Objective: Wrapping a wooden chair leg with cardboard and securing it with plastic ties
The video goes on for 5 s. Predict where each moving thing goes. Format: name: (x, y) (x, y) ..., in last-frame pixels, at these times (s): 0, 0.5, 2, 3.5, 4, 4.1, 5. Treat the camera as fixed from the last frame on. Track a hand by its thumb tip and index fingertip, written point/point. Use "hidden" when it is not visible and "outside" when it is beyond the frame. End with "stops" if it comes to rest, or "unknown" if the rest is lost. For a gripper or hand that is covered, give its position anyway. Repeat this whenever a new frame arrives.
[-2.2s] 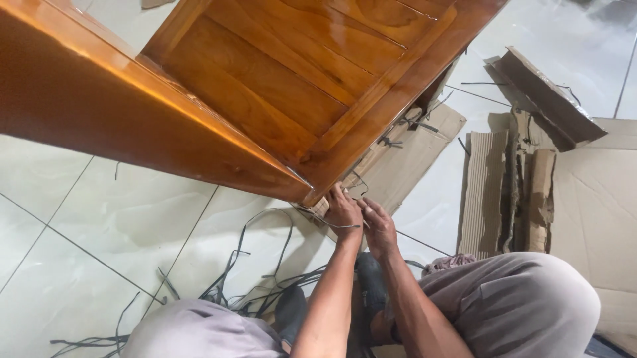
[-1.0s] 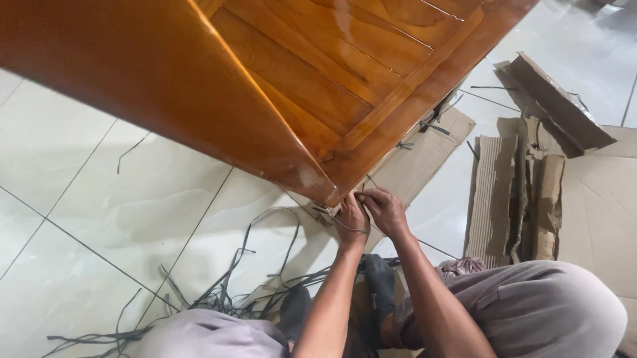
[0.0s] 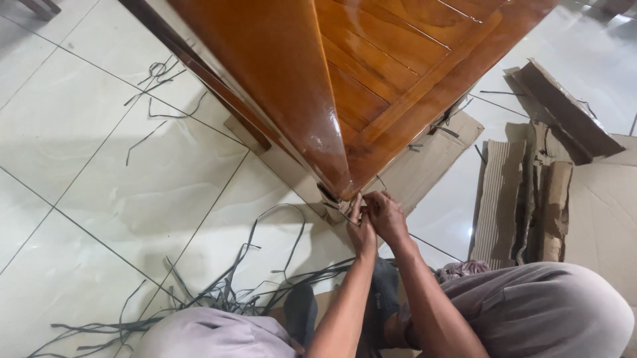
black plastic tie: (346, 216) (350, 210) (355, 206) (346, 216) (341, 215) (340, 217) (382, 196)
left hand: (364, 208)/(359, 193) (366, 205)/(362, 195) (361, 196)/(363, 197) (379, 205)/(370, 192) (370, 196)/(368, 186) (371, 199)/(370, 184) (366, 199)/(367, 193)

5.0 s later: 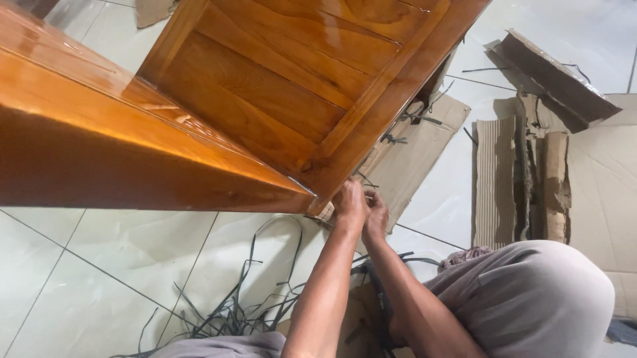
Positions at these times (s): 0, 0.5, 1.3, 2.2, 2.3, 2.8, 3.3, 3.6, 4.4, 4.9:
black plastic tie: (366, 193) (328, 222) (325, 225) (328, 226) (327, 227) (326, 223) (310, 217) stops
left hand: (355, 196)/(355, 190) (355, 192)/(352, 188) (355, 194)/(351, 191) (348, 193)/(351, 195) (347, 193)/(351, 194) (345, 192)/(346, 194) (369, 225)/(372, 221) (337, 264)/(337, 259) (333, 286)/(337, 289) (290, 284)/(290, 282)
right hand: (357, 196)/(360, 192) (353, 200)/(353, 196) (359, 198)/(355, 197) (354, 198)/(354, 201) (353, 200)/(353, 204) (353, 212)/(353, 216) (363, 237)/(362, 236) (348, 242)/(350, 247) (326, 261)/(328, 260) (309, 272)/(309, 269)

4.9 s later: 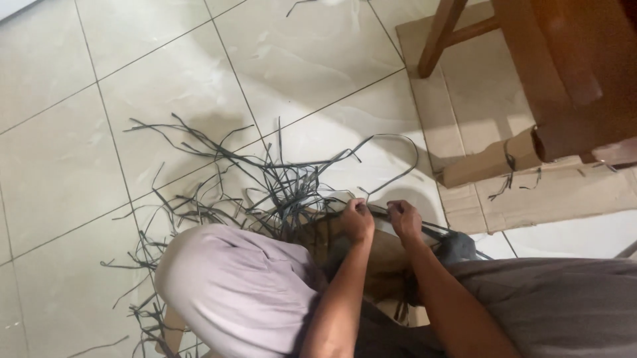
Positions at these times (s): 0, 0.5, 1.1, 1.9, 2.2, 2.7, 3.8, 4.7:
black plastic tie: hidden hidden (319, 204) (375, 186) (398, 173) (471, 209) (455, 185) (471, 184)
left hand: (363, 203)/(364, 201) (298, 197)/(304, 202) (329, 202)/(322, 204) (367, 175)/(364, 175) (404, 189)/(404, 189) (449, 179)/(446, 171) (455, 164)/(459, 159) (449, 175)/(442, 180)
right hand: (390, 207)/(388, 205) (384, 212)/(383, 212) (376, 209)/(378, 208) (392, 175)/(384, 178) (394, 175)/(394, 173) (491, 198)/(487, 204) (480, 183)/(472, 185) (480, 191)/(472, 192)

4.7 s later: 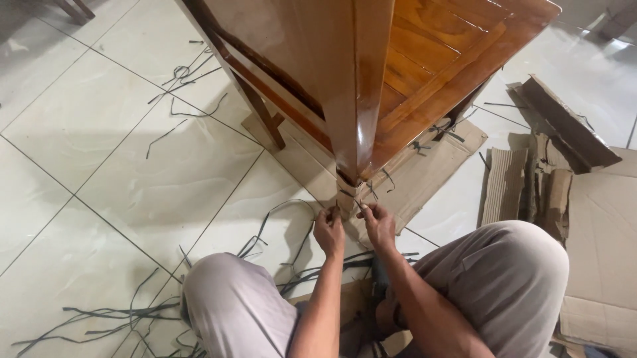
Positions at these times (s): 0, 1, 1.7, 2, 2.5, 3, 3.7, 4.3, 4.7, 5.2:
black plastic tie: (356, 206) (353, 221) (351, 218) (352, 222) (349, 218) (349, 214) (347, 216) (348, 216) (349, 214) (354, 215)
left hand: (338, 207)/(336, 213) (355, 217)/(354, 221) (353, 227)/(356, 219) (353, 227)/(355, 219) (349, 225)/(351, 222) (345, 217)/(345, 219) (345, 214)/(342, 220) (342, 210)/(345, 215) (348, 212)/(343, 211) (353, 213)/(350, 215)
right hand: (363, 208)/(360, 211) (350, 230)/(350, 235) (350, 215)/(355, 214) (352, 216)/(353, 219) (351, 221)/(355, 219) (353, 221)/(348, 213) (349, 221)/(349, 218) (353, 219)/(352, 219) (350, 219)/(352, 220) (356, 220)/(358, 217)

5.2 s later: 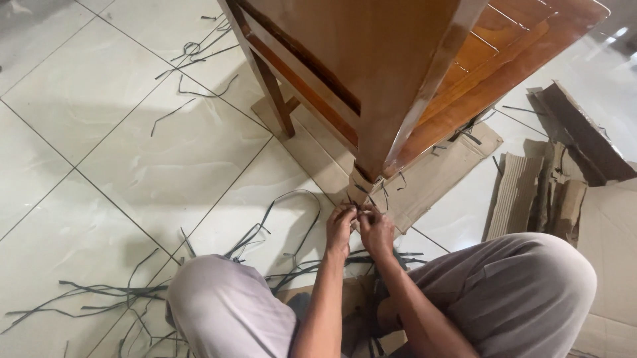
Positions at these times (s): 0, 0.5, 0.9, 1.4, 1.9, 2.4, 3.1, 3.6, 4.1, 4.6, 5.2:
left hand: (356, 207)/(353, 209) (350, 212)/(350, 209) (349, 212)/(349, 210) (349, 208)/(347, 209) (337, 204)/(337, 208) (328, 194)/(330, 197) (334, 187)/(335, 192) (339, 187)/(337, 188) (341, 202)/(340, 209) (336, 196)/(335, 200) (334, 201)/(336, 205)
right hand: (359, 214)/(361, 211) (355, 218)/(351, 212) (356, 218)/(355, 215) (356, 217)/(355, 215) (358, 216)/(359, 216) (365, 214)/(366, 220) (363, 221)/(356, 221) (366, 224)/(357, 226) (374, 218)/(364, 220) (374, 221)/(364, 222) (373, 226)/(363, 220)

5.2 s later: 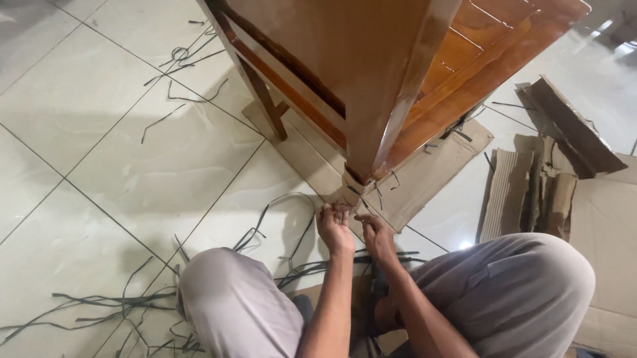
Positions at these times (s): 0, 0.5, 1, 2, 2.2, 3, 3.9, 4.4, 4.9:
left hand: (327, 203)/(329, 206) (351, 217)/(354, 219) (356, 224)/(357, 218) (348, 220)/(350, 217) (345, 218)/(347, 216) (349, 208)/(350, 209) (347, 207)/(347, 212) (345, 209)/(348, 211) (349, 210)/(351, 209)
right hand: (367, 227)/(357, 221) (358, 226)/(355, 224) (355, 213)/(358, 213) stops

